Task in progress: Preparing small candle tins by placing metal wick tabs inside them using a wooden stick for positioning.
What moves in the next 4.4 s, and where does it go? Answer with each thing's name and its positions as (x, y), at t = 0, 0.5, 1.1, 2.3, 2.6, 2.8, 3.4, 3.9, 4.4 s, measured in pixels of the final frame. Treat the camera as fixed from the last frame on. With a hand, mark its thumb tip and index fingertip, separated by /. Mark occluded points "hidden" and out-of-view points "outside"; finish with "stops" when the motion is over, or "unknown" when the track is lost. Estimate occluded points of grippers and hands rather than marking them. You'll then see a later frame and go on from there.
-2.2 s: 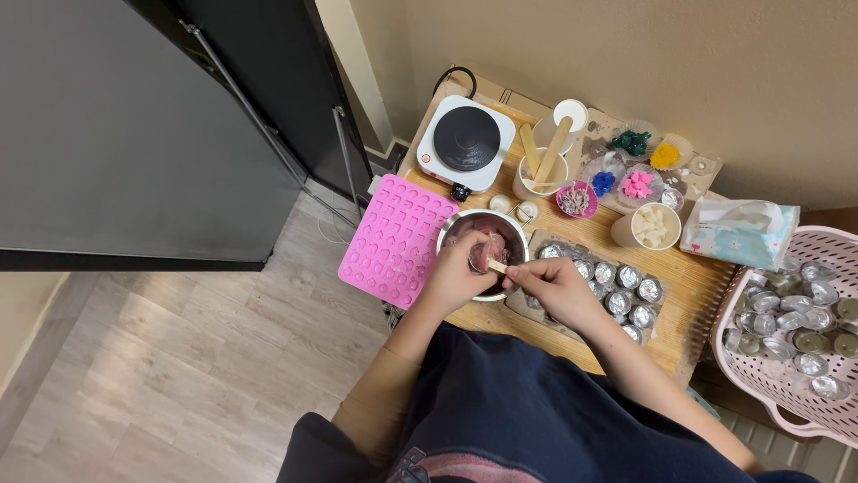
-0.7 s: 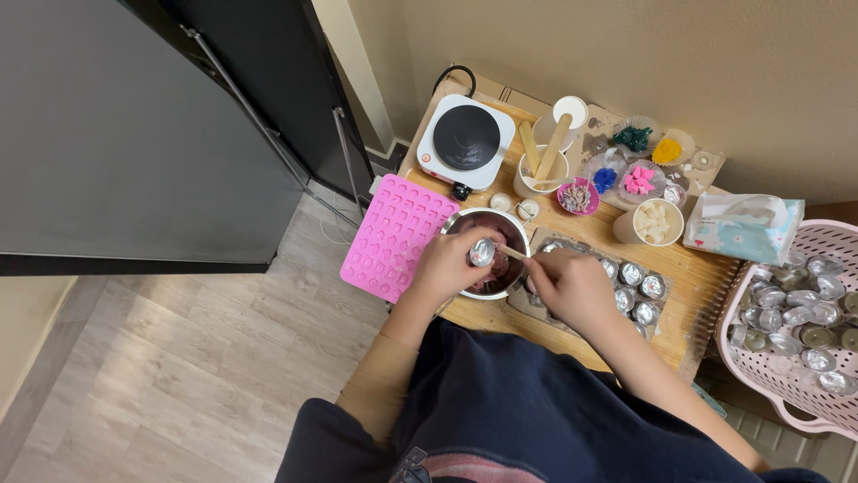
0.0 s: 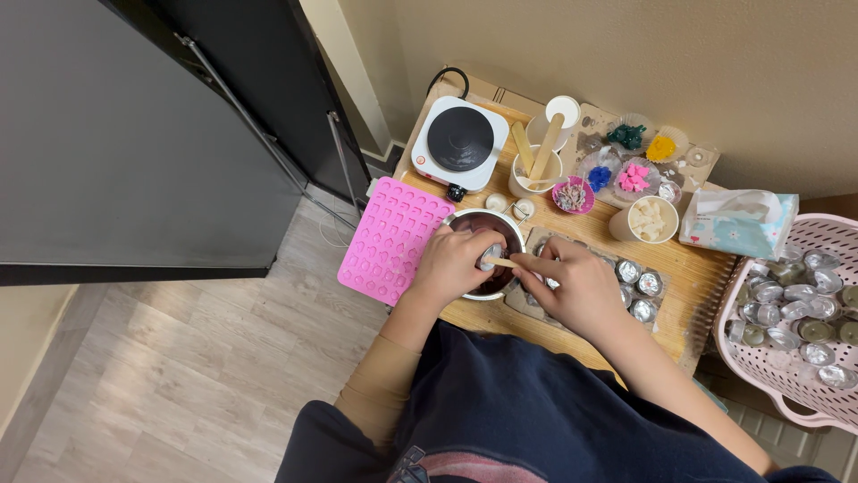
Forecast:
wooden craft stick: (501, 262) (503, 262) (496, 264) (486, 261) (486, 266) (485, 271) (499, 262) (498, 259) (521, 272)
small silver candle tin: (489, 256) (488, 256) (481, 259) (466, 256) (470, 256) (473, 256) (439, 243) (448, 245) (489, 237)
left hand: (497, 263)/(497, 247) (495, 260)/(497, 245) (486, 262)/(492, 247) (468, 259)/(471, 243) (470, 260)/(477, 243) (479, 261)/(481, 244) (456, 253)/(443, 235) (477, 261)/(448, 232) (507, 252)/(482, 225)
right hand: (516, 276)/(514, 261) (519, 270)/(516, 267) (513, 267)/(512, 267) (504, 270)/(503, 265) (504, 273)/(501, 269) (506, 273)/(497, 280) (520, 277)/(512, 262) (518, 277)/(511, 258) (537, 289)/(541, 283)

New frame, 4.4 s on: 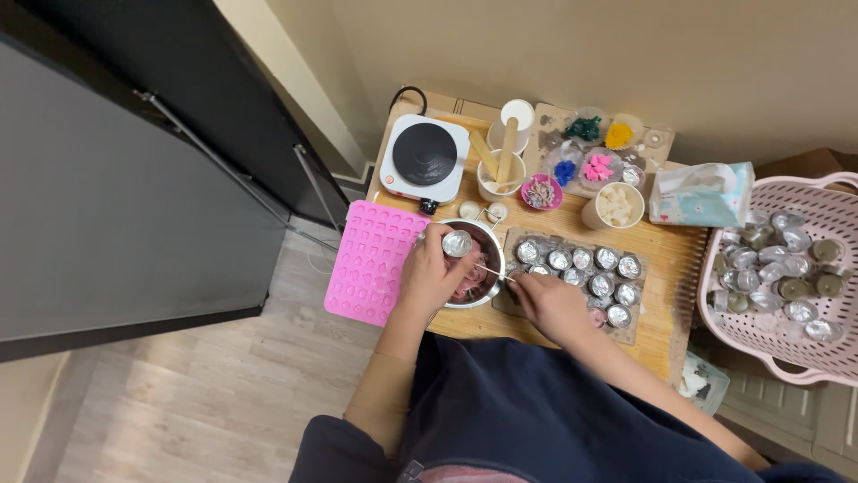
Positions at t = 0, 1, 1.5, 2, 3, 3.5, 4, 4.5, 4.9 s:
wooden craft stick: (495, 272) (644, 291) (648, 297) (635, 271) (489, 280) (483, 277) (473, 276) (492, 248) (490, 262)
small silver candle tin: (457, 243) (589, 309) hidden hidden hidden hidden hidden (554, 303) hidden
small candle tin with pink wax residue: (597, 318) (597, 318) (599, 321) (595, 306) (479, 265) (473, 266) (466, 263) (474, 261) (479, 268)
left hand: (476, 255)/(449, 232) (572, 316)/(588, 299) (588, 336)/(597, 310) (608, 328)/(612, 295) (489, 275)/(485, 261) (491, 273)/(477, 260) (483, 283)/(477, 261) (477, 285)/(489, 250) (482, 286)/(496, 261)
right hand: (512, 287)/(515, 280) (645, 315)/(629, 316) (648, 315)/(632, 315) (637, 297)/(624, 309) (501, 286)/(513, 284) (496, 286)/(507, 291) (488, 285)/(491, 283) (507, 256)/(505, 261) (491, 282)/(486, 277)

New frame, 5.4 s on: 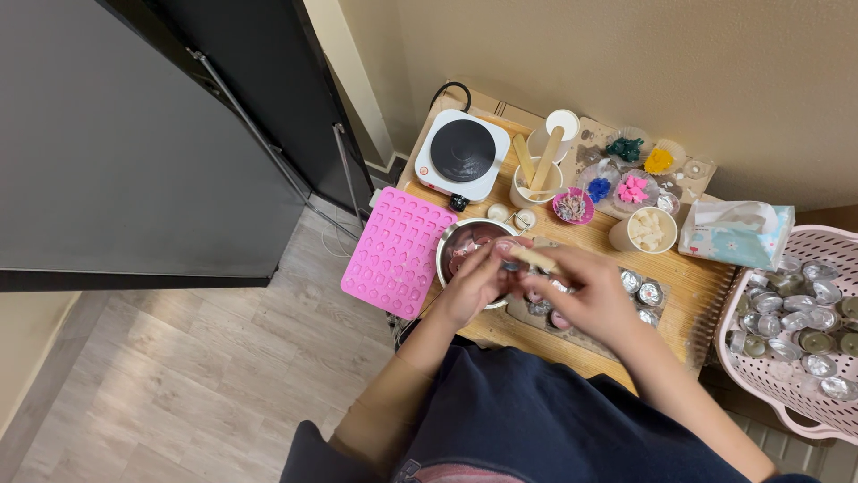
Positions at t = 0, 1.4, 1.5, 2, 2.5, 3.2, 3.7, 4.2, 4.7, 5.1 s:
wooden craft stick: (532, 258) (503, 278) (501, 278) (497, 280) (494, 279) (495, 273) (493, 273) (489, 277) (496, 270) (495, 266)
small candle tin with pink wax residue: (511, 266) (497, 267) (496, 267) (493, 268) (493, 267) (488, 269) (475, 269) (486, 274) stops
left hand: (495, 249)/(527, 244) (490, 242)/(502, 255) (487, 244)/(500, 256) (474, 249)/(494, 265) (476, 254)/(496, 267) (476, 263)/(490, 249) (491, 282)/(489, 260) (508, 293)/(504, 257) (514, 303)/(496, 273) (514, 291)/(494, 273)
right hand: (529, 283)/(530, 257) (513, 286)/(522, 294) (512, 288)/(517, 294) (507, 289)/(506, 295) (504, 288)/(506, 295) (502, 279)/(501, 294) (509, 282)/(510, 283) (501, 284)/(504, 283) (511, 275)/(517, 277) (508, 275)/(515, 269)

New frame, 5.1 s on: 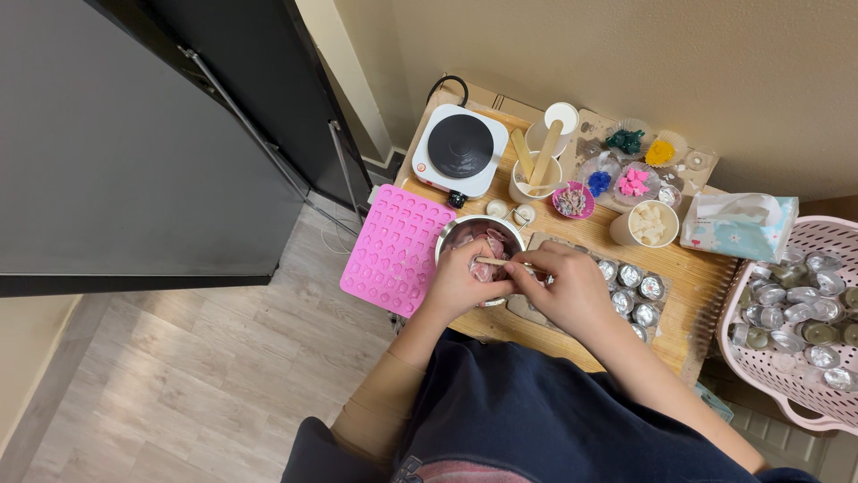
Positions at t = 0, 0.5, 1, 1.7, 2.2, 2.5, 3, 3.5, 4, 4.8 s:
wooden craft stick: (496, 262) (503, 263) (499, 278) (493, 282) (489, 282) (488, 281) (489, 276) stops
left hand: (516, 286)/(496, 269) (510, 286)/(512, 256) (511, 279)/(494, 260) (497, 265)/(490, 255) (495, 268)/(487, 257) (495, 271)/(485, 256) (491, 267)/(481, 253) (501, 280)/(489, 256) (480, 248)/(497, 257) (477, 250)/(494, 267)
right hand: (510, 271)/(517, 265) (514, 276)/(513, 264) (517, 288)/(520, 284) (504, 289)/(509, 312) (496, 291)/(497, 312) (496, 292)/(502, 310) (498, 283)/(498, 304) (504, 282)/(508, 299) (502, 282)/(501, 303) (497, 285)/(498, 290)

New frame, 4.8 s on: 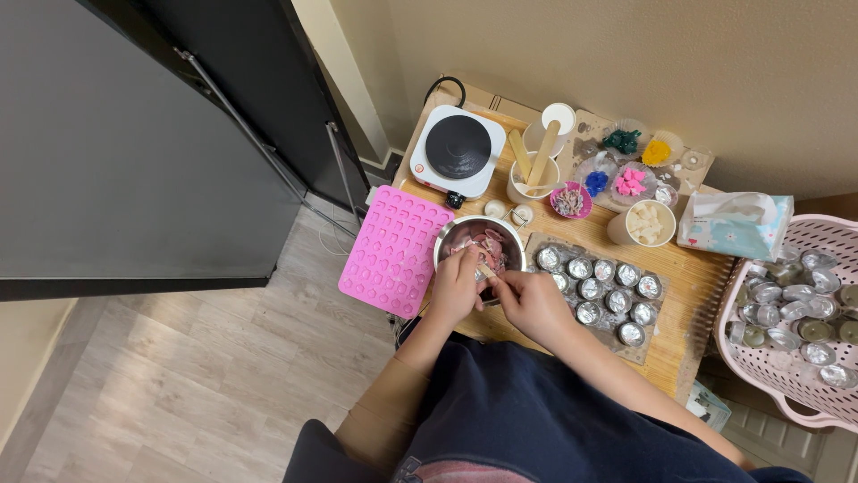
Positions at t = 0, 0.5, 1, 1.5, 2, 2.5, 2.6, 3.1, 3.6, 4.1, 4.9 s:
wooden craft stick: (488, 272) (492, 255) (508, 240) (496, 243) (499, 242) (530, 236) (525, 250) (510, 247) (507, 252) (497, 269) (510, 275)
small candle tin with pink wax residue: (480, 270) (480, 251) (479, 256) (479, 258) (478, 254) (476, 262) (476, 264) (490, 257) (486, 250) (485, 253) (471, 252)
left hand: (472, 248)/(490, 265) (467, 239)/(482, 246) (469, 238)/(490, 244) (472, 247)/(489, 247) (474, 252)/(487, 247) (480, 282)/(483, 247) (483, 286)/(482, 252) (487, 268)/(499, 241) (484, 263)/(492, 233) (482, 274)/(490, 240) (473, 271)/(480, 237)
right hand: (493, 282)/(494, 288) (498, 265)/(501, 268) (498, 256)/(504, 257) (491, 255)/(495, 265) (489, 255)/(492, 264) (526, 244)/(521, 258) (534, 242)/(524, 259) (533, 261)/(526, 245) (530, 267)/(524, 253) (514, 273)/(519, 292) (527, 284)/(539, 289)

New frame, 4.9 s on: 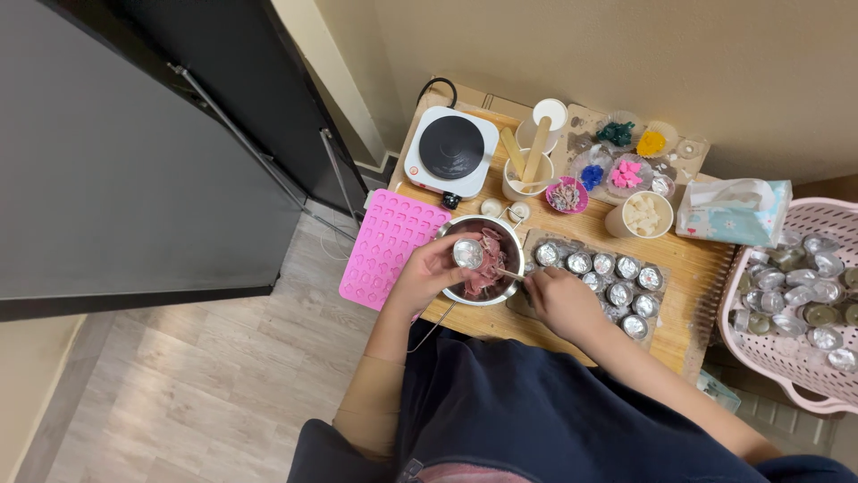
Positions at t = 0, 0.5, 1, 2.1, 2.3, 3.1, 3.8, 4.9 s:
wooden craft stick: (509, 275) (601, 264) (653, 295) (644, 291) (615, 277) (511, 275) (488, 288) (486, 287)
small candle tin with pink wax residue: (468, 254) (548, 270) (614, 284) stops
small candle tin with pink wax: (560, 312) (560, 312) (560, 312) (574, 311) (592, 304) (493, 267) (484, 276) (484, 275)
left hand: (471, 273)/(476, 239) (552, 293)/(555, 258) (607, 311)/(618, 281) (568, 319)/(578, 301) (591, 320)/(600, 290) (510, 281)/(501, 261) (492, 284)/(489, 273) (498, 287)/(488, 274)
right hand: (527, 283)/(539, 288) (612, 280)/(597, 292) (658, 311)/(637, 321) (649, 308)/(632, 320) (624, 296)/(611, 312) (534, 284)/(539, 282) (499, 298)/(512, 300) (495, 294)/(501, 296)

